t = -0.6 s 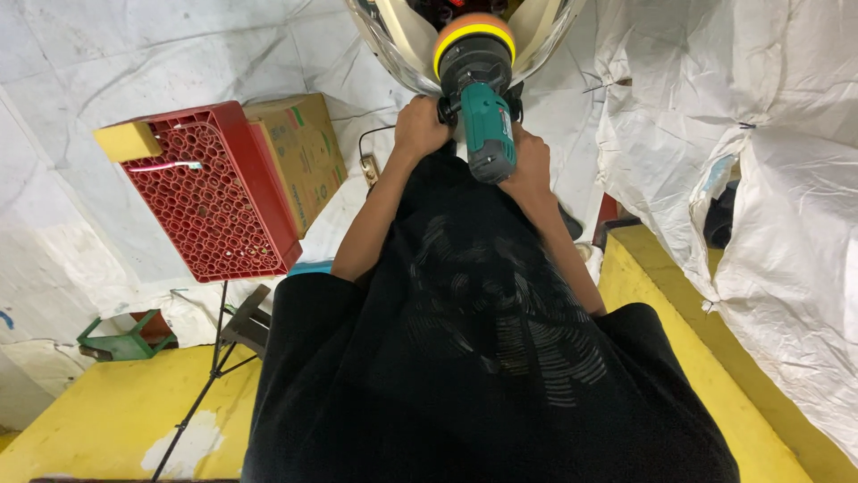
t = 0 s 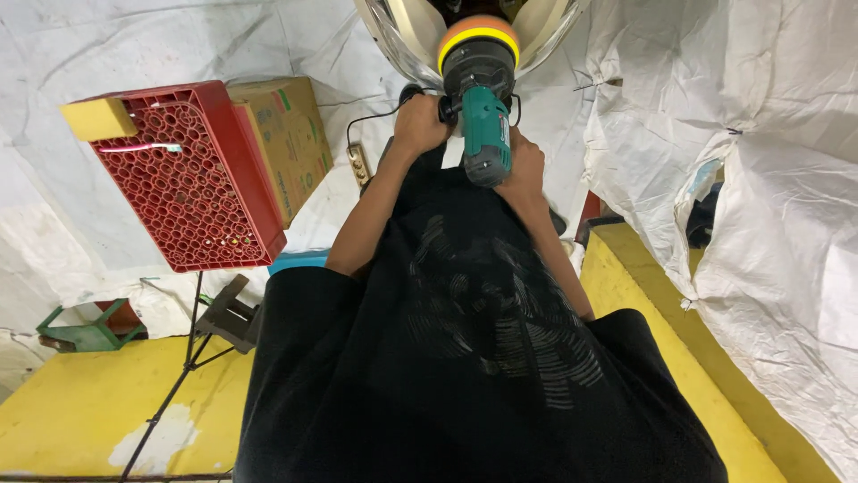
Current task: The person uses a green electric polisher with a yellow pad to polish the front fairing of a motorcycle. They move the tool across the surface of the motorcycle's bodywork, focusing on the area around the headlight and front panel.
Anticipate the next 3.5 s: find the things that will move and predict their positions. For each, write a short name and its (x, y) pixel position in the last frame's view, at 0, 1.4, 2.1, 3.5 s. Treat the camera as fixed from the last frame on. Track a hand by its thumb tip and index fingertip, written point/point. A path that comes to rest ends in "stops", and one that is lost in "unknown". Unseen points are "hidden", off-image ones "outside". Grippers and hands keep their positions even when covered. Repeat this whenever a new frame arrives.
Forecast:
green electric polisher with yellow pad: (483, 99) (472, 103) (468, 99) (458, 91)
right hand: (480, 154)/(500, 131) (471, 158)/(493, 145) (462, 158)/(489, 146) (449, 157)/(474, 138)

